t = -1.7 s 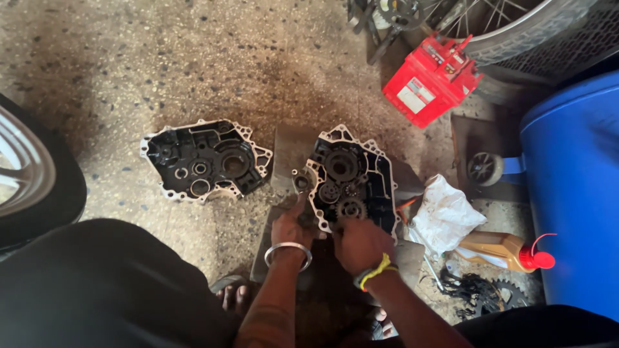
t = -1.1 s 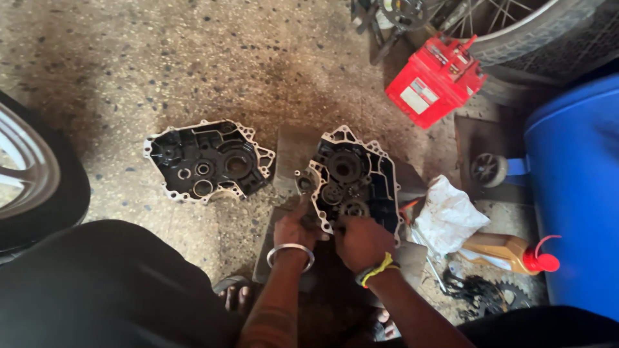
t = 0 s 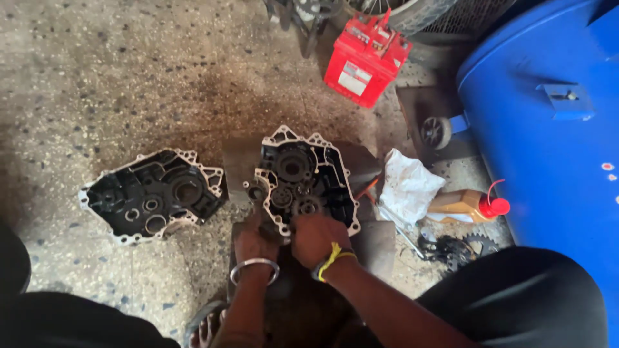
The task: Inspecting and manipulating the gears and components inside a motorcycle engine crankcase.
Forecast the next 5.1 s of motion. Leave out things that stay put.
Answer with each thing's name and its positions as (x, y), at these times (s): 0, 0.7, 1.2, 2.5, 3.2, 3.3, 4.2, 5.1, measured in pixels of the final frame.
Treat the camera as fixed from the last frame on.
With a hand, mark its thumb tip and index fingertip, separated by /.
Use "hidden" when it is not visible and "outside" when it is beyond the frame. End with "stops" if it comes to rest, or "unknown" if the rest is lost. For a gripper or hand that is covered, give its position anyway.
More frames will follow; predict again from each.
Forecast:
left hand: (272, 230)/(260, 202) (288, 241)/(268, 213) (285, 237)/(261, 200) (282, 237)/(260, 199) (273, 235)/(260, 203) (280, 238)/(259, 201) (280, 236)/(259, 200) (283, 243)/(258, 202)
right hand: (300, 234)/(300, 232) (298, 240)/(297, 235) (295, 246)/(289, 240) (294, 243)/(290, 238) (294, 247)/(286, 241) (293, 246)/(286, 240) (289, 244)/(282, 240) (281, 244)/(280, 240)

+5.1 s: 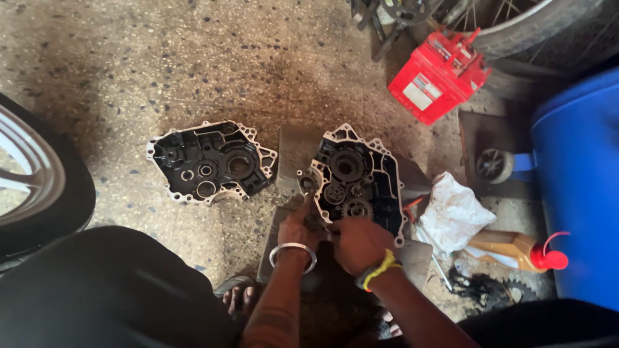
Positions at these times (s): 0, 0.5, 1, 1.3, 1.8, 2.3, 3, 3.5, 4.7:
left hand: (328, 238)/(313, 192) (328, 223)/(315, 194) (326, 228)/(316, 192) (328, 236)/(317, 193) (328, 237)/(313, 191) (330, 239)/(313, 193) stops

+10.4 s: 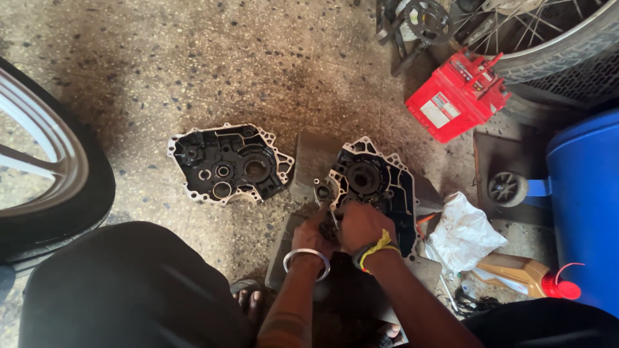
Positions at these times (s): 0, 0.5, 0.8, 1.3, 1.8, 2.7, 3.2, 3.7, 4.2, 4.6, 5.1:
left hand: (337, 238)/(328, 200) (340, 238)/(329, 199) (333, 245)/(325, 204) (338, 238)/(326, 197) (335, 236)/(328, 195) (338, 241)/(327, 195) (339, 239)/(326, 196) (334, 231)/(327, 195) (337, 236)/(327, 196) (336, 236)/(326, 198) (338, 244)/(328, 214)
right hand: (341, 230)/(337, 215) (343, 230)/(341, 220) (341, 233)/(343, 222) (338, 227)/(338, 215) (343, 222)/(337, 213) (343, 225)/(341, 218) (344, 222)/(343, 220) (344, 224)/(343, 222) (343, 226)/(344, 223) (342, 222)/(337, 216) (370, 245)/(372, 238)

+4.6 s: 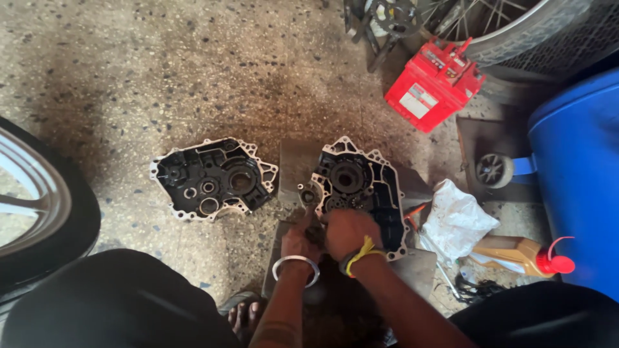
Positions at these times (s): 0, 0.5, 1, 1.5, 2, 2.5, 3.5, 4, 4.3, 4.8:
thin flat metal scraper blade: hidden hidden (491, 278) (498, 286) (496, 289) (506, 293) (511, 304) (514, 307) (500, 303) (478, 240)
left hand: (327, 239)/(312, 202) (329, 247)/(317, 218) (294, 201)/(292, 200) (308, 211)/(314, 203) (324, 242)/(329, 233) (323, 255)/(323, 251) (371, 277)/(373, 268) (344, 255)/(344, 249) (384, 280)/(385, 273) (405, 264)/(409, 261)
right hand: (328, 226)/(324, 220) (359, 245)/(361, 238) (495, 299)/(487, 276) (503, 303)/(485, 279) (493, 301)/(478, 274) (504, 309)/(488, 276) (508, 317)/(492, 287) (511, 319)/(494, 290) (501, 318)/(484, 289) (485, 265)/(468, 252)

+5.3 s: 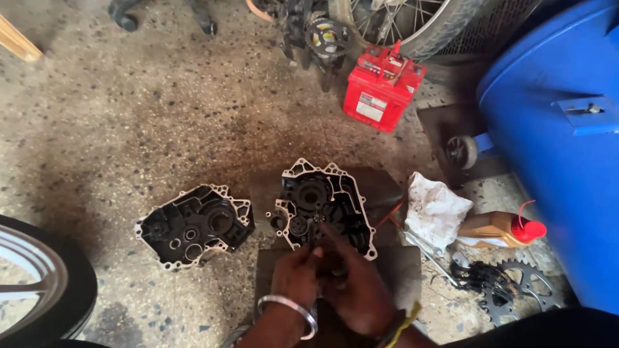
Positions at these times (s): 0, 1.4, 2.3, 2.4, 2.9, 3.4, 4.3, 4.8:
thin flat metal scraper blade: hidden (251, 138) (251, 128) (248, 127) (242, 125) (245, 126) (326, 224) (334, 220)
left hand: (318, 251)/(325, 259) (260, 152)/(260, 152) (257, 145)/(254, 154) (254, 143)/(253, 151) (249, 142)/(248, 149) (250, 144)/(250, 150) (343, 208)/(351, 207) (348, 229)/(357, 231)
right hand: (320, 280)/(314, 237) (371, 262)/(365, 250) (370, 266)/(376, 264) (350, 298)/(345, 297) (389, 270)/(393, 254) (408, 242)/(428, 245) (353, 231)/(347, 204) (351, 281)/(353, 235)

